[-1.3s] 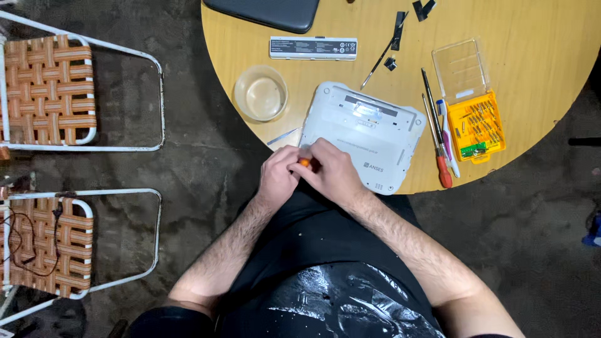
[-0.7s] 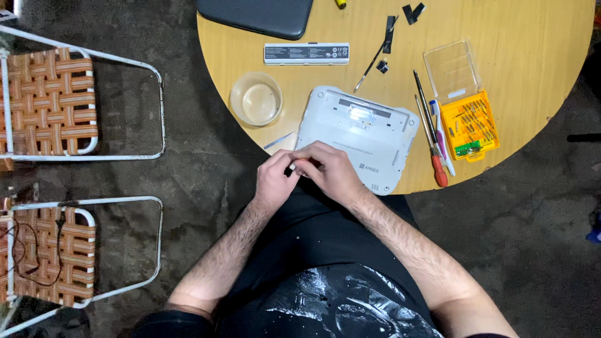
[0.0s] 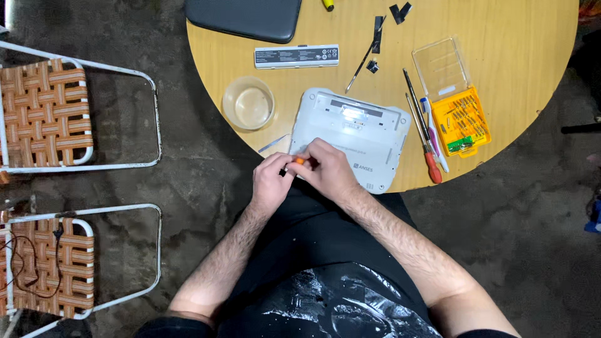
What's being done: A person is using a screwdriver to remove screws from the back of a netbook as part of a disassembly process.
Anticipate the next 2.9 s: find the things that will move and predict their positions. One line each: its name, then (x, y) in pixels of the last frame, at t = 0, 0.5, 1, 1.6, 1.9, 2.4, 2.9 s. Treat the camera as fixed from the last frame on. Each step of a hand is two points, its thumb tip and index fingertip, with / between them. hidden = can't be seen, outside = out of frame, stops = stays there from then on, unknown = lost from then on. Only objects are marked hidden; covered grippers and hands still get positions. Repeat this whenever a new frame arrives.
small orange-handled screwdriver: (299, 161) (294, 164) (294, 164) (294, 165) (287, 168) (302, 163) (319, 152)
left hand: (295, 163)/(296, 162) (299, 164)/(297, 162) (294, 164)/(295, 164) (299, 166)/(295, 157) (297, 166)/(296, 161) (292, 171)/(285, 151) (296, 172)/(285, 156)
right hand: (292, 162)/(301, 158) (289, 168)/(287, 156) (292, 164)/(286, 163) (291, 168)/(297, 162) (289, 167)/(287, 164) (296, 169)/(299, 157) (325, 151)/(329, 143)

